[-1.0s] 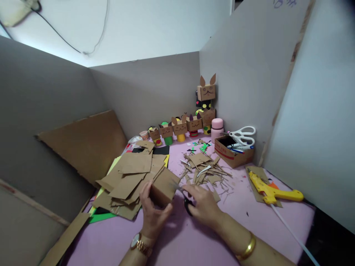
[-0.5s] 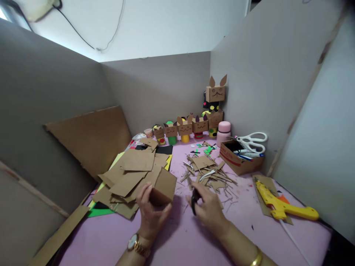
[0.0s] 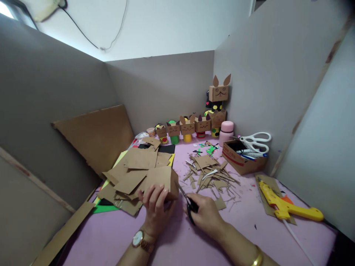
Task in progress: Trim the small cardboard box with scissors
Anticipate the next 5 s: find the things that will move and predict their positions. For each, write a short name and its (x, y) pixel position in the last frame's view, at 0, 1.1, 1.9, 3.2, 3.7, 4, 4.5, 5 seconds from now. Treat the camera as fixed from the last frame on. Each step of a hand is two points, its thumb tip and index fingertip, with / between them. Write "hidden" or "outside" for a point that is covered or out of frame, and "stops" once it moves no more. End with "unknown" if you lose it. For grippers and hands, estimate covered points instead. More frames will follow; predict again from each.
small cardboard box: (163, 183) (164, 190) (160, 187) (165, 191) stops
black-handled scissors: (189, 202) (200, 211) (191, 206) (189, 211) (190, 210) stops
left hand: (170, 198)/(163, 191) (154, 187)/(165, 184) (153, 189)/(152, 178) (160, 192)/(156, 180) stops
right hand: (187, 203)/(185, 195) (192, 213)/(199, 195) (185, 217)/(182, 199) (184, 221)/(184, 212) (184, 217)/(185, 213) (185, 219)/(182, 203) (187, 219)/(184, 205) (186, 217)/(188, 214)

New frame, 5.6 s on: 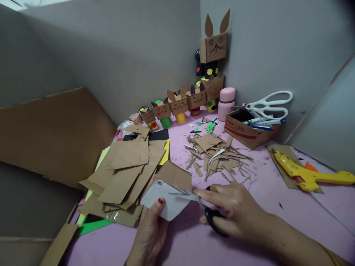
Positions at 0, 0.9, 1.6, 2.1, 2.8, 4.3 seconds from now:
small cardboard box: (168, 191) (171, 191) (171, 191) (174, 192) (174, 191) (179, 193)
left hand: (164, 195)/(155, 178) (164, 200)/(160, 177) (165, 199)/(160, 177) (168, 197)/(162, 178) (169, 198)/(162, 178) (171, 200)/(172, 181)
right hand: (204, 216)/(196, 202) (201, 225)/(198, 209) (204, 211)/(196, 202) (208, 210)/(201, 197) (208, 211)/(200, 199) (205, 215)/(203, 203)

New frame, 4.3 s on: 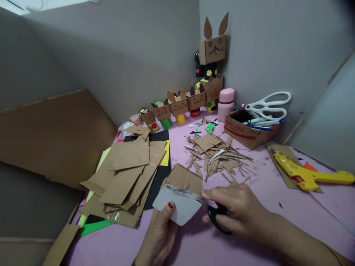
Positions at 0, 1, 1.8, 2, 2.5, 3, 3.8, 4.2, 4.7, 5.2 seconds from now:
small cardboard box: (179, 194) (182, 194) (181, 193) (178, 191) (170, 202) (160, 207) (165, 204) (170, 196) (163, 210) (161, 197)
black-handled scissors: (209, 205) (209, 202) (208, 194) (214, 187) (207, 191) (205, 208) (209, 202) (214, 201) (213, 204) (211, 207)
left hand: (171, 200)/(173, 181) (177, 199)/(175, 181) (174, 199)/(171, 180) (172, 199)/(162, 179) (182, 209)/(149, 219) (159, 205)/(146, 237) (170, 213)/(148, 188) (159, 198)/(170, 187) (168, 202)/(185, 189) (163, 197)/(183, 188)
right hand: (205, 215)/(203, 203) (208, 208)/(204, 200) (206, 202)/(202, 193) (204, 194)/(205, 182) (201, 191)/(197, 191) (203, 218)/(197, 202) (202, 212)/(197, 198) (203, 209)/(200, 194) (202, 212)/(199, 200) (198, 214)/(198, 200)

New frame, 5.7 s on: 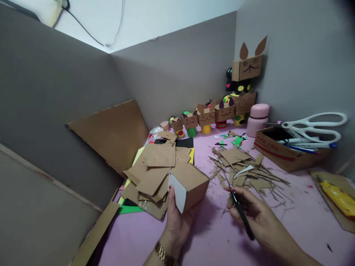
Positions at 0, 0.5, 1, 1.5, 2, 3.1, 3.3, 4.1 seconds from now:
black-handled scissors: (237, 206) (226, 219) (227, 218) (226, 217) (227, 218) stops
left hand: (175, 187)/(184, 179) (174, 184)/(174, 175) (178, 186)/(178, 176) (177, 186)/(177, 176) (177, 187)/(179, 176) (177, 188)/(180, 176) stops
right hand: (226, 210)/(223, 193) (225, 238)/(212, 214) (223, 233)/(218, 220) (224, 231)/(216, 210) (226, 231)/(216, 209) (227, 237)/(222, 224) (226, 236)/(226, 228) (227, 232)/(218, 209)

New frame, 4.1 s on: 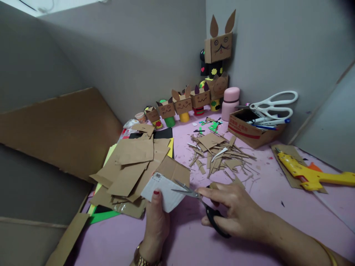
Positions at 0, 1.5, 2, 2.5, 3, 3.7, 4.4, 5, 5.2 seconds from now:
small cardboard box: (166, 184) (170, 185) (170, 185) (172, 185) (167, 184) (165, 195) (161, 194) (163, 183) (165, 177)
black-handled scissors: (206, 205) (208, 204) (206, 202) (206, 202) (211, 190) (210, 197) (207, 199) stops
left hand: (155, 186)/(158, 174) (157, 188)/(159, 175) (160, 188)/(159, 174) (160, 187)/(160, 174) (154, 183)/(169, 176) (172, 197)/(189, 190) (169, 196)/(184, 188) (154, 187)/(170, 181) (152, 186)/(168, 179)
right hand: (204, 219)/(195, 199) (203, 216)/(202, 207) (203, 214)/(200, 202) (202, 213)/(204, 209) (202, 198)/(200, 186) (203, 207)/(196, 189) (201, 209)/(194, 191) stops

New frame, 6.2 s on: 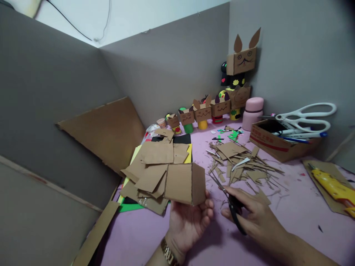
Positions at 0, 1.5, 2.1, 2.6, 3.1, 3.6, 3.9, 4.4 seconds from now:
small cardboard box: (185, 183) (192, 181) (192, 181) (196, 182) (203, 183) (205, 185) (202, 183) (200, 183)
black-handled scissors: (230, 201) (229, 204) (230, 204) (238, 213) (233, 226) (229, 228) (240, 214) (241, 190)
left hand: (183, 191)/(208, 194) (192, 188)/(186, 174) (192, 188)/(187, 175) (192, 192)/(190, 177) (190, 189)/(206, 187) (190, 190)/(207, 189) (193, 189)/(206, 186) (203, 194)/(193, 178)
right hand: (224, 210)/(220, 190) (225, 217)/(220, 206) (227, 216)/(223, 214) (230, 230)/(214, 211) (235, 258)/(219, 237) (234, 265)/(215, 238) (228, 229)/(219, 209) (227, 196)/(229, 179)

